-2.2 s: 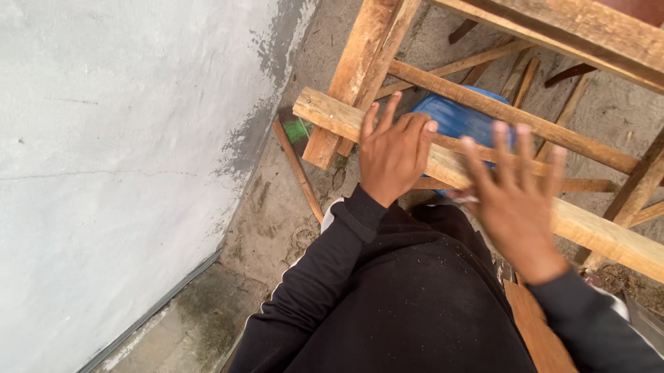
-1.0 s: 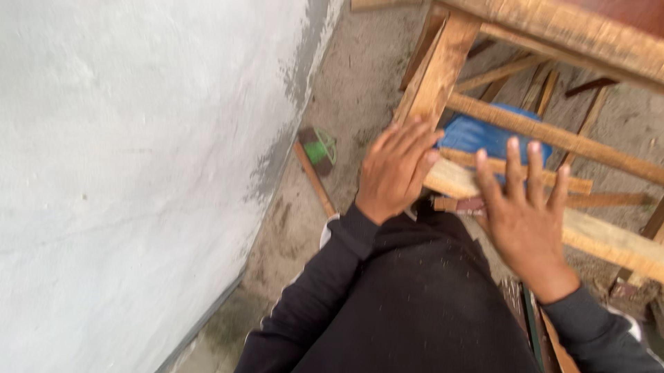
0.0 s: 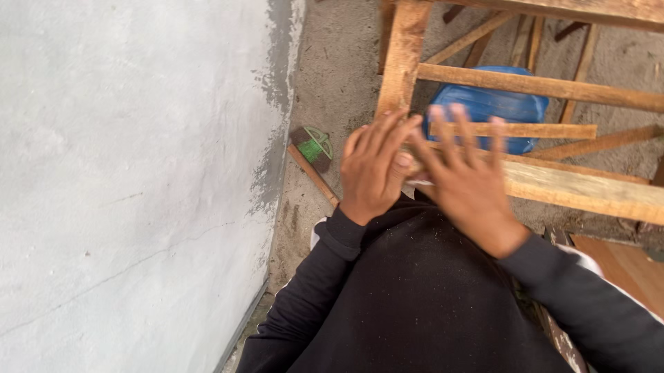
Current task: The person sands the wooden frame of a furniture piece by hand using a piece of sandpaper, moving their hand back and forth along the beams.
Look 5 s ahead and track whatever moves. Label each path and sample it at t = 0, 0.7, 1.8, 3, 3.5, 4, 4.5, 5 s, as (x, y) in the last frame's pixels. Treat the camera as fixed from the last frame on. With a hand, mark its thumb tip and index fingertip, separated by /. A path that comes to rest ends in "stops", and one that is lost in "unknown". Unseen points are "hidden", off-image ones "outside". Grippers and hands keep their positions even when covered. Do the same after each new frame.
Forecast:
folded piece of reddish-brown sandpaper: (420, 179) (473, 193) outside outside outside outside outside outside
left hand: (408, 151)/(415, 113) (411, 142)/(416, 129) (589, 163)/(568, 144) (659, 232)/outside outside outside outside outside
right hand: (412, 181)/(413, 127) (472, 187)/(473, 143) (660, 222)/outside outside outside outside outside outside

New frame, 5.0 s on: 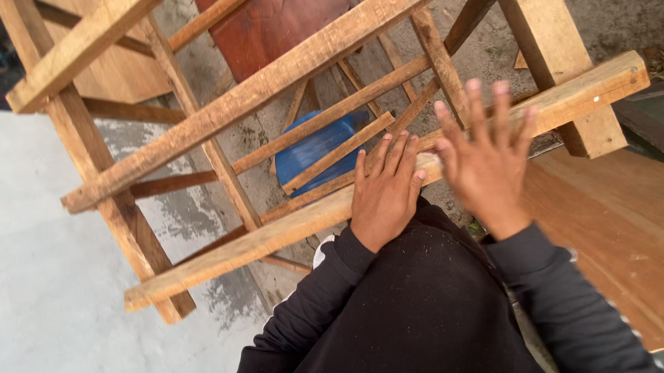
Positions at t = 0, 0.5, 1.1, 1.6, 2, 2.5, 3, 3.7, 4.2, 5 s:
folded piece of reddish-brown sandpaper: (436, 153) (499, 120) (591, 70) (562, 88) (540, 103) (512, 120) (450, 159) (408, 171) (382, 179) (356, 212)
left hand: (423, 171)/(413, 138) (447, 169)/(443, 130) (483, 148)/(471, 111) (475, 150)/(468, 116) (473, 146)/(463, 117) (390, 181)/(379, 162) (354, 191)/(350, 170) (331, 222)/(314, 199) (329, 230)/(306, 198) (305, 218)/(304, 198)
right hand: (448, 130)/(455, 91) (502, 111)/(507, 71) (620, 44)/outside (517, 102)/(516, 67) (513, 102)/(511, 72) (497, 133)/(501, 106) (432, 135)/(462, 156) (345, 199)/(339, 182) (395, 207)/(350, 166) (367, 212)/(330, 193)

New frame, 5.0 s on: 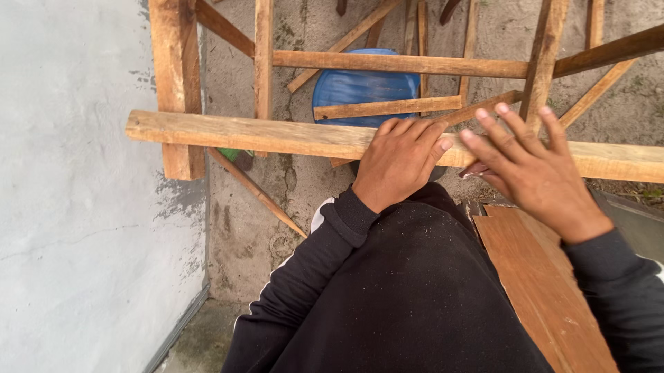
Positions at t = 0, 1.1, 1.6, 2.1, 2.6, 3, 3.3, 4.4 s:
folded piece of reddish-brown sandpaper: (474, 169) (421, 173) (392, 168) (285, 155) (348, 160) (291, 162) (301, 158) hidden
left hand: (446, 145)/(441, 124) (342, 96)/(340, 94) (296, 97)/(298, 90) (260, 83)/(261, 76) (243, 85)/(255, 76) (246, 81)/(253, 75) (217, 84)/(232, 79) (129, 75)/(159, 73)
right hand: (479, 176)/(463, 135) (414, 181)/(399, 131) (384, 173)/(377, 117) (268, 165)/(268, 104) (348, 164)/(331, 122) (277, 172)/(266, 119) (298, 159)/(277, 125) (202, 156)/(203, 88)

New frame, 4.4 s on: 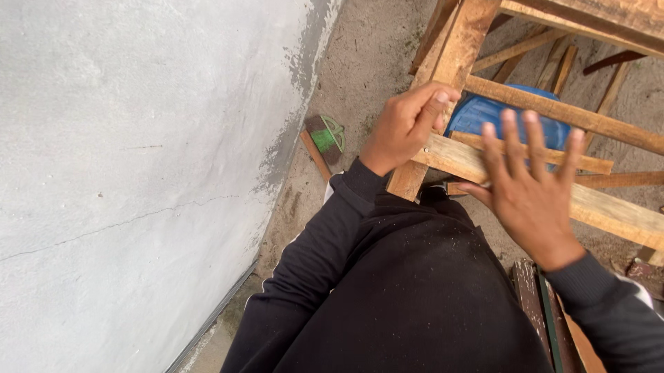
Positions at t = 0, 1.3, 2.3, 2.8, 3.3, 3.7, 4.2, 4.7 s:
folded piece of reddish-brown sandpaper: hidden (429, 173) (461, 189) (492, 198) (494, 199) (512, 206) (534, 211) (494, 198)
left hand: (443, 100)/(458, 100) (383, 84)/(407, 88) (445, 117)/(441, 121) (437, 113)/(437, 119) (441, 114)/(442, 116) (531, 151)/(523, 147) (534, 135)/(530, 129) (472, 110)/(467, 111)
right hand: (458, 191)/(489, 125) (417, 176)/(461, 117) (447, 189)/(495, 133) (480, 201)/(525, 145) (481, 203)/(507, 152) (491, 204)/(519, 151) (517, 212)/(550, 155) (481, 203)/(509, 142)

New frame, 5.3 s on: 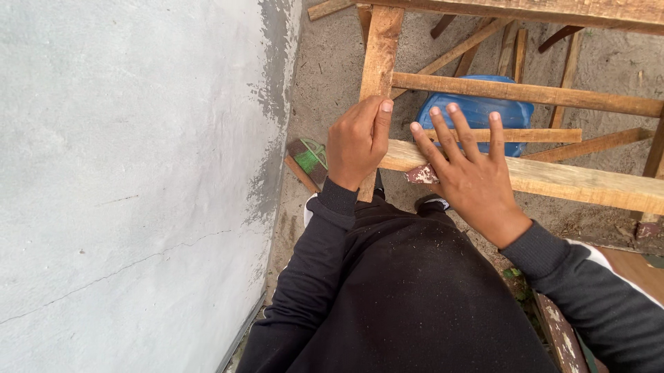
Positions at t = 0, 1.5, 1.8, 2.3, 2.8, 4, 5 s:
folded piece of reddish-brown sandpaper: (421, 174) hidden hidden hidden hidden (394, 155) hidden
left hand: (388, 103)/(387, 105) (387, 110)/(389, 109) (414, 131)/(413, 129) (504, 155)/(483, 162) (514, 158)/(490, 169) (371, 128)/(373, 130) (395, 126)/(398, 116)
right hand: (428, 193)/(417, 132) (447, 149)/(455, 141) (434, 152)/(436, 146) (529, 162)/(526, 162) (560, 166)/(550, 172) (393, 166)/(401, 146) (401, 151)/(400, 143)

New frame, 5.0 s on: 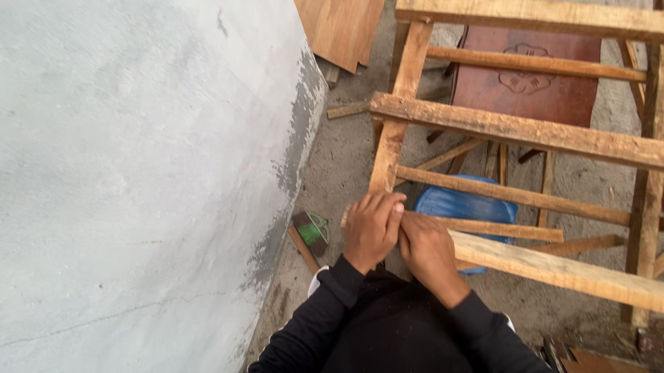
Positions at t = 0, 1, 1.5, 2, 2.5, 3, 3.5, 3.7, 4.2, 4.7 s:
folded piece of reddish-brown sandpaper: hidden (428, 218) hidden hidden hidden hidden (532, 250) (487, 237) (382, 208) (370, 207)
left hand: (399, 204)/(402, 197) (390, 205)/(393, 207) (419, 224)/(420, 218) (475, 247)/(470, 227) (509, 238)/(490, 238) (512, 239)/(497, 237) (376, 214)/(375, 209) (367, 202)/(369, 197) (363, 200)/(364, 201) (354, 199)/(362, 185)
right hand: (403, 226)/(402, 220) (425, 222)/(425, 219) (464, 231)/(464, 237) (506, 243)/(509, 249) (581, 256)/(573, 263) (605, 269)/(604, 273) (534, 246)/(541, 256) (447, 229)/(454, 238) (380, 214)/(384, 216) (370, 215)/(377, 215)

